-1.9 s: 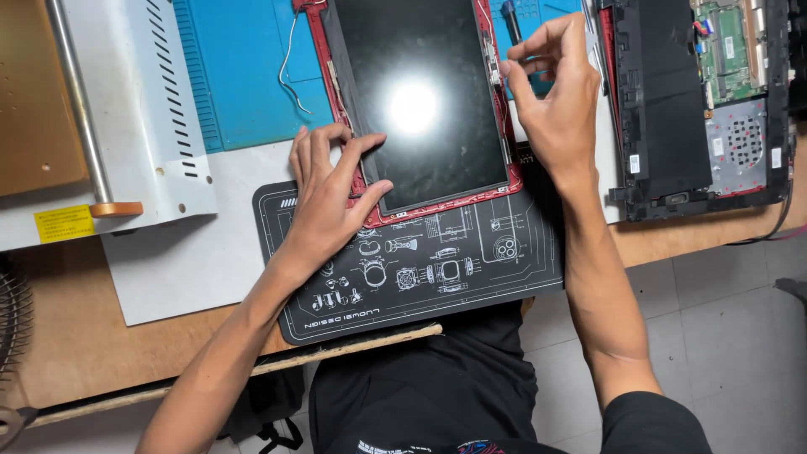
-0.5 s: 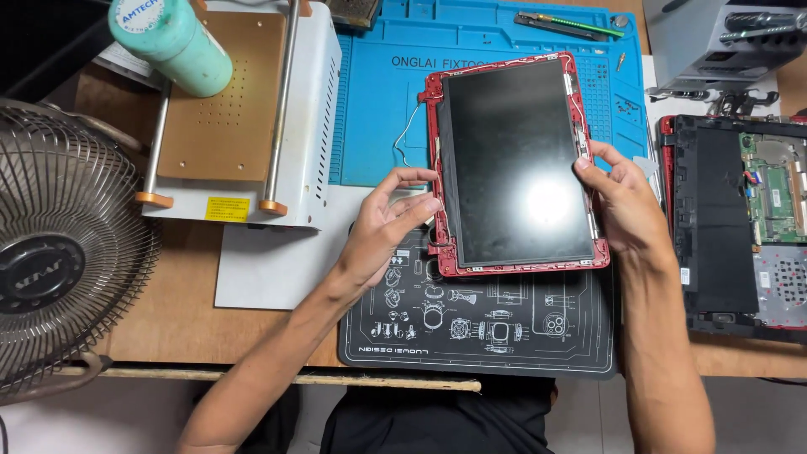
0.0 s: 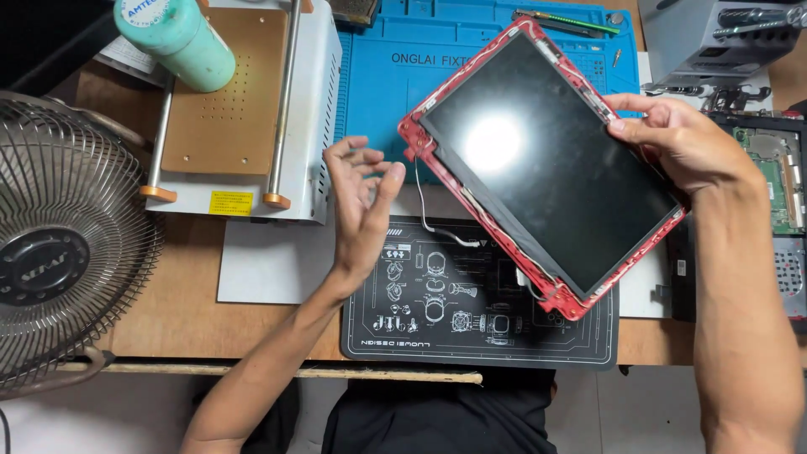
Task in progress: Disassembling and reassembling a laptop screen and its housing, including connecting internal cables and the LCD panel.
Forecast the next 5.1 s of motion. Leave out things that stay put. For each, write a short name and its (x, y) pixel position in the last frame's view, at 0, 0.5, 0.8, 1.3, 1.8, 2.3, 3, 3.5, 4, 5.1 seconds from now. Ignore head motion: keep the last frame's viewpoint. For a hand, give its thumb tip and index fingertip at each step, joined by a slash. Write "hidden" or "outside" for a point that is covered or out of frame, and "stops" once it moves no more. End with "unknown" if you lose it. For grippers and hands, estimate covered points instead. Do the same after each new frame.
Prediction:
laptop screen in red housing: (545, 168) (523, 176) (501, 132) (488, 126) (470, 130) stops
left hand: (398, 170)/(378, 150) (412, 178)/(417, 158) (398, 169)/(396, 144) (389, 168)/(385, 147) (387, 161)/(386, 150) (388, 165)/(364, 144) (390, 139)/(366, 134) (486, 186)/(476, 176) (521, 194)/(528, 190) (519, 195)/(522, 195)
right hand: (610, 133)/(589, 109) (565, 112)/(552, 93) (650, 77)/(671, 44) (579, 129)/(586, 114) (558, 134)/(573, 115) (552, 149)/(575, 120) (571, 150)/(569, 133) (559, 206)/(544, 193) (577, 201)/(556, 191) (560, 206)/(541, 196)

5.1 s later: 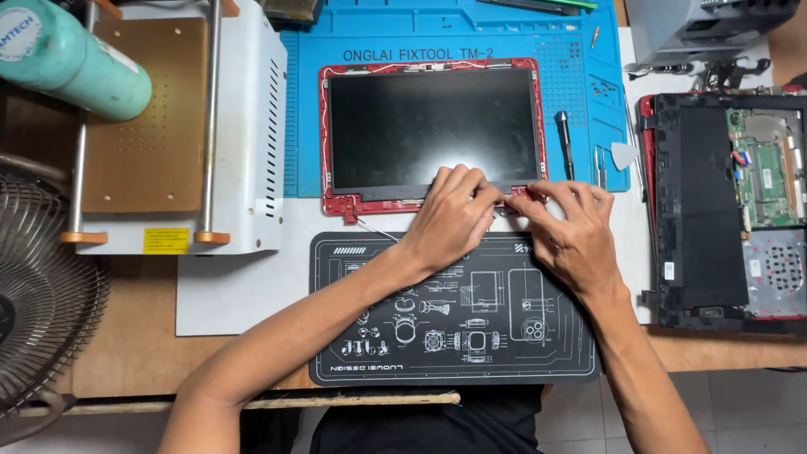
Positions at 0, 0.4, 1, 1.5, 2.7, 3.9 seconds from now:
left hand: (489, 203)/(493, 203) (488, 195)/(490, 194) (482, 201)/(486, 199) (470, 211)/(472, 206) (460, 200)/(458, 201) (459, 264)/(429, 193)
right hand: (535, 212)/(515, 202) (531, 212)/(507, 206) (526, 214)/(504, 207) (524, 213)/(504, 204) (526, 213)/(484, 207) (472, 212)/(476, 210)

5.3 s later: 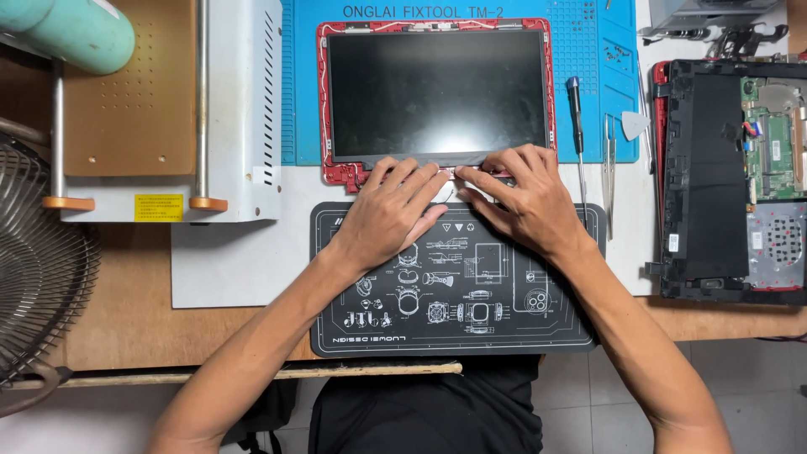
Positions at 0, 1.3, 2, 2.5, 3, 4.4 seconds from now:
left hand: (445, 206)/(446, 177) (441, 196)/(435, 175) (443, 204)/(432, 177) (443, 200)/(420, 154) (369, 150)/(343, 108) (326, 147)/(342, 113)
right hand: (469, 185)/(461, 173) (465, 193)/(457, 181) (466, 192)/(458, 181) (467, 192)/(458, 181) (530, 138)/(536, 113) (526, 139)/(529, 129)

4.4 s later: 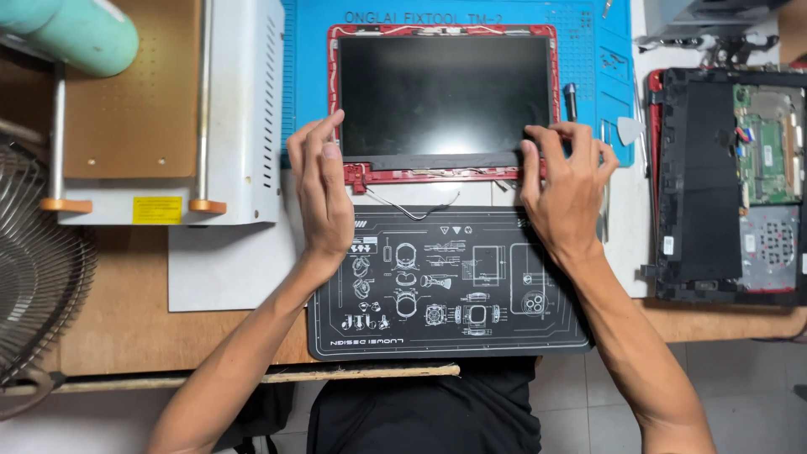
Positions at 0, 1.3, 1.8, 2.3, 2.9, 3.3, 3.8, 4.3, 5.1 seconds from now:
metal laptop hinge: (758, 47) hidden hidden hidden (463, 106) (466, 81) (396, 161) (397, 159) (369, 196)
metal laptop hinge: (728, 52) hidden hidden hidden (456, 128) (438, 143) stops
left hand: (328, 149)/(343, 114) (674, 128)/(651, 131) (619, 40)/(604, 58) (479, 49)/(485, 64) (405, 152)/(408, 152) (400, 154)/(406, 147) (398, 155)/(405, 133) (391, 151)/(401, 138) (373, 149)/(417, 147)
right hand: (526, 142)/(529, 132) (734, 50)/(746, 45) unknown

